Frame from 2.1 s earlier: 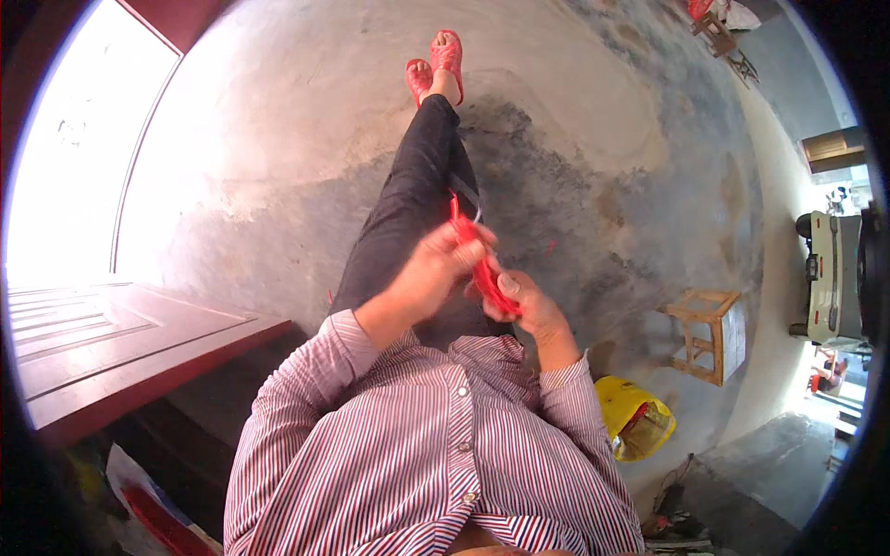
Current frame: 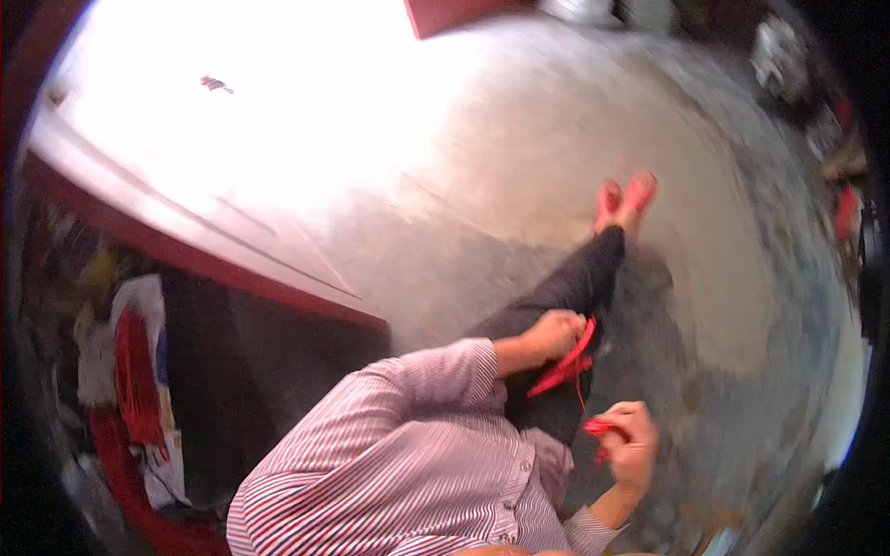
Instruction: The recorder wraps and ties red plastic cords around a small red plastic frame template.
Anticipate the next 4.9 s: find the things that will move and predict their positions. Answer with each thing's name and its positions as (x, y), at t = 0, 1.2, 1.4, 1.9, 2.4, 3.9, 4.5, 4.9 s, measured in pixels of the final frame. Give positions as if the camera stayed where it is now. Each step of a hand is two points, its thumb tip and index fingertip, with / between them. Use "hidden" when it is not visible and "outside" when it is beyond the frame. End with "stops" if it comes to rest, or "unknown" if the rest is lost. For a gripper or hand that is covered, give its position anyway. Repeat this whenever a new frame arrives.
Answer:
red plastic cord bundle: (604, 432) (655, 461) (690, 529) (598, 386) (597, 454) (612, 370) (624, 417) (587, 396)
left hand: (582, 320)/(579, 334) (595, 326)/(590, 342) (594, 326)/(589, 339) (593, 334)/(587, 345) (585, 338)/(586, 337) (586, 359)/(594, 352) (576, 369)/(581, 354) (576, 367)/(589, 346)
right hand: (603, 436)/(605, 426) (701, 466)/(695, 451) (725, 525)/(706, 532) (600, 371)/(593, 379) (598, 436)/(598, 447) (621, 389)/(624, 385) (638, 401)/(639, 387) (578, 395)/(580, 394)

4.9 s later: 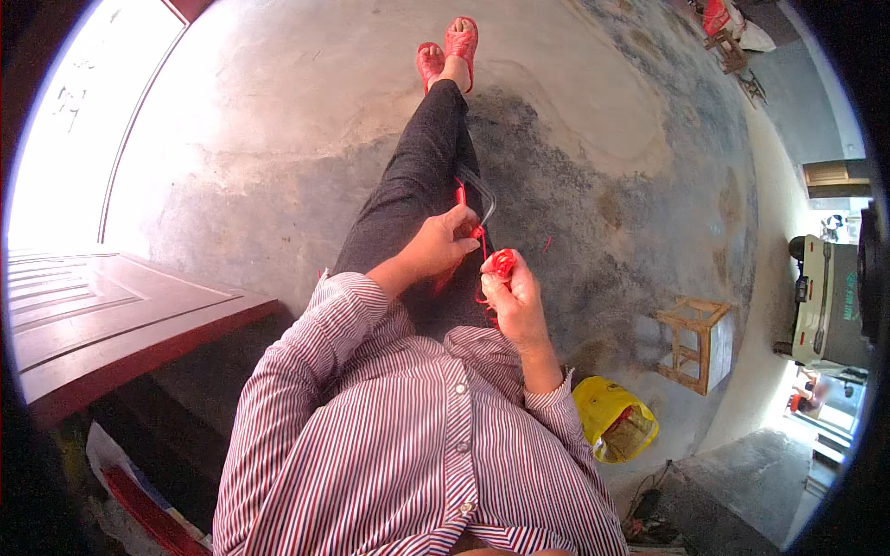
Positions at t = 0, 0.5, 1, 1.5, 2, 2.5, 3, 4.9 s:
red plastic cord bundle: (499, 272) (527, 233) (495, 221) (645, 341) (532, 270) (528, 303) (506, 279) (562, 287)
small red cord-wrapped frame: (463, 236) (457, 250) (455, 259) (455, 251) (459, 249) (459, 246) (469, 219) (456, 249)
left hand: (474, 245)/(477, 218) (467, 183)/(475, 197) (494, 210)/(488, 221) (486, 200)/(481, 215) (476, 208)/(479, 219) (472, 221)/(469, 221) (514, 258)/(518, 254) (464, 175)/(474, 197)
right hand: (488, 276)/(489, 273) (526, 238)/(529, 229) (489, 246)/(504, 217) (687, 314)/(675, 322) (527, 248)/(527, 257) (517, 291)/(516, 302) (521, 255)/(495, 255) (551, 278)/(566, 264)

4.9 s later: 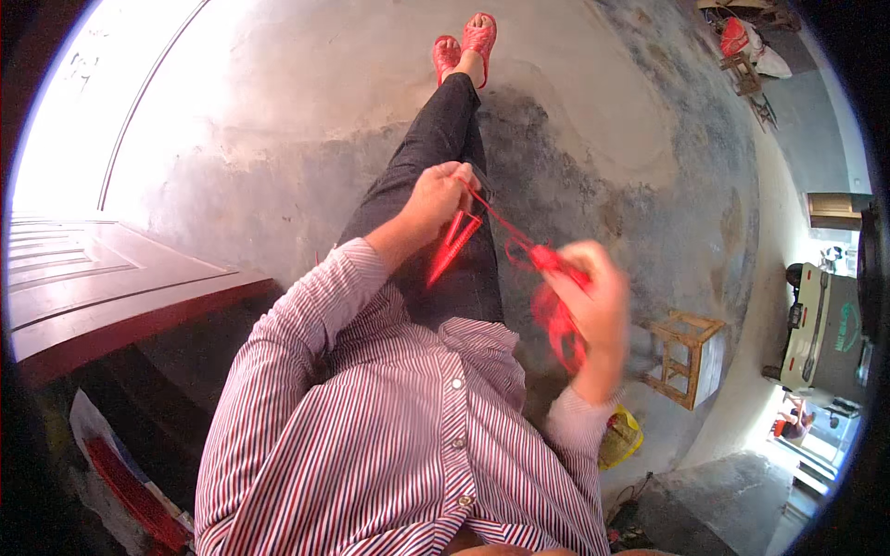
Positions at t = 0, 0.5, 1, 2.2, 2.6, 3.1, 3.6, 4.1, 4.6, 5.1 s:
red plastic cord bundle: (559, 285) (490, 219) (614, 373) (484, 201) (567, 349) (553, 472) (499, 230) (554, 254) (593, 371) (510, 313)
left hand: (471, 166)/(479, 189) (493, 212)/(495, 209) (487, 205)/(484, 214) (463, 214)/(478, 196) (480, 239)/(477, 220) (485, 242)/(482, 219) (474, 194)/(474, 210) (503, 197)/(502, 211) (476, 210)/(476, 207) (521, 304)/(524, 305)
right hand: (549, 275)/(566, 262) (489, 227)/(504, 202) (638, 358)/(622, 366) (488, 217)/(493, 203) (611, 353)/(606, 347) (586, 503)/(594, 479) (503, 232)/(499, 216) (590, 245)/(565, 245) (609, 353)/(598, 358) (527, 298)/(500, 289)

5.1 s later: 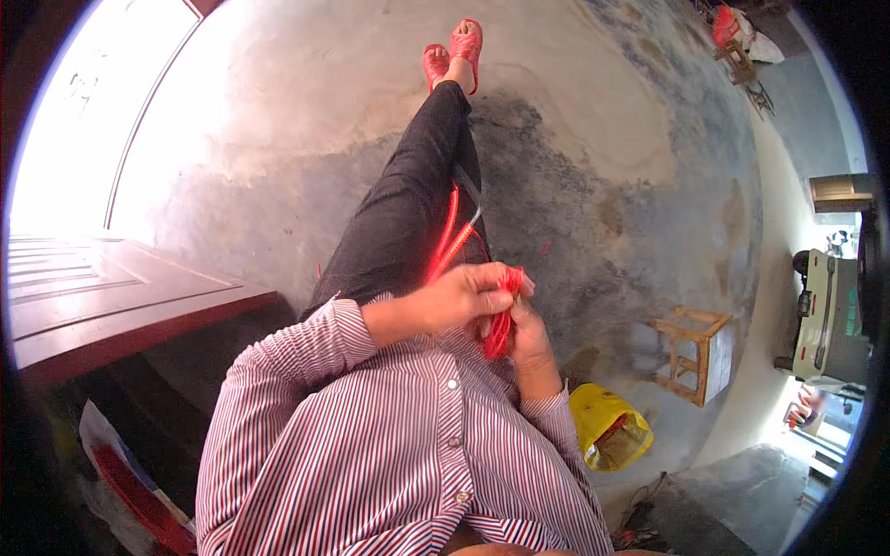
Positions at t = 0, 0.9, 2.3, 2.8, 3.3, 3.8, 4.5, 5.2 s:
red plastic cord bundle: (503, 314) (598, 304) (494, 230) (549, 246) (580, 359) (512, 310) (496, 223) (521, 273)
left hand: (513, 305)/(517, 306) (470, 240)/(468, 221) (464, 187)/(464, 202) (492, 197)/(494, 214) (472, 205)/(465, 209) (508, 316)/(515, 300) (455, 221)/(464, 207) (473, 259)/(469, 242)
right hand: (520, 298)/(492, 291) (640, 312)/(638, 300) (501, 233)/(502, 220) (570, 239)/(562, 220) (592, 351)/(587, 351) (518, 291)/(500, 291) (497, 232)/(503, 224) (517, 265)/(514, 256)

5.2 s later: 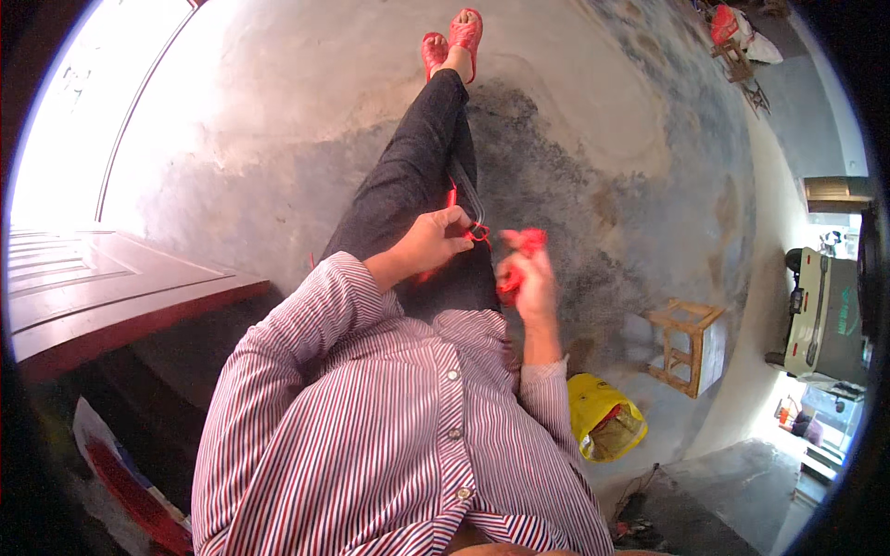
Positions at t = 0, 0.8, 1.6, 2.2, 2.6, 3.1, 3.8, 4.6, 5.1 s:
red plastic cord bundle: (519, 261) (528, 273) (479, 228) (588, 292) (526, 260) (518, 277) (462, 205) (537, 444) (585, 398)
left hand: (470, 247)/(466, 230) (471, 237)/(466, 219) (485, 212)/(480, 223) (470, 209)/(463, 212) (465, 218)/(469, 220) (461, 227)/(463, 221) (443, 181)/(454, 182) (472, 240)/(466, 220) (467, 203)/(464, 207)
right hand: (515, 254)/(512, 244) (526, 281)/(522, 266) (487, 241)/(496, 227) (612, 263)/(600, 265) (513, 251)/(511, 263) (508, 270)/(509, 279) (498, 218)/(493, 210) (560, 475)/(535, 445) (620, 408)/(600, 393)

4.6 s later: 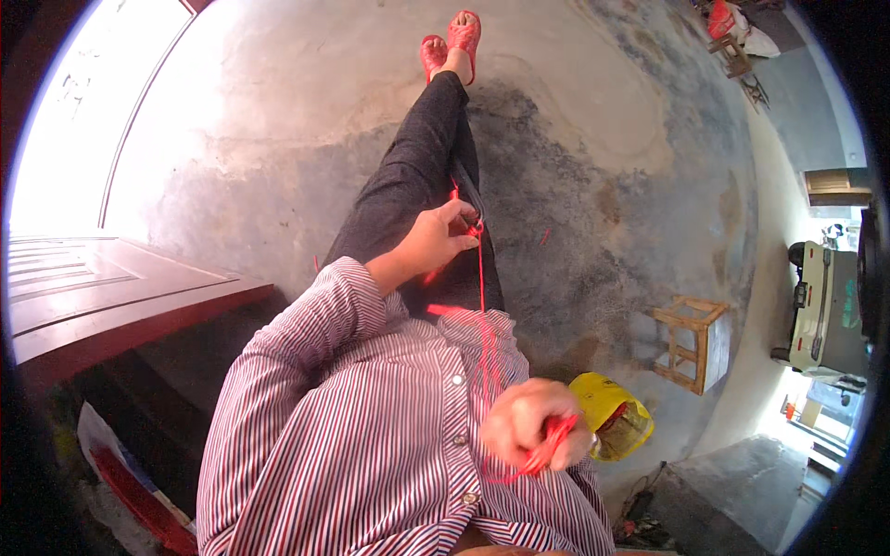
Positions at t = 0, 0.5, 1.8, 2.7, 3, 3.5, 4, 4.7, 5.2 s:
red plastic cord bundle: (545, 442) (592, 394) (575, 350) (417, 195) (523, 229) (544, 280) (503, 265) (474, 224) (637, 297)
left hand: (475, 241)/(468, 221) (469, 203)/(467, 208) (458, 189)/(457, 218) (444, 221)/(451, 210) (460, 234)/(462, 215) (476, 253)/(470, 243) (478, 256)/(470, 240) (470, 191)/(474, 205) (473, 210)/(468, 228)
right hand: (568, 472)/(542, 443) (627, 403)/(607, 389) (581, 326)/(569, 333) (474, 226)/(476, 203) (547, 242)/(550, 237) (554, 252)/(551, 243) (491, 278)/(493, 271) (480, 240)/(488, 221) (651, 289)/(641, 281)

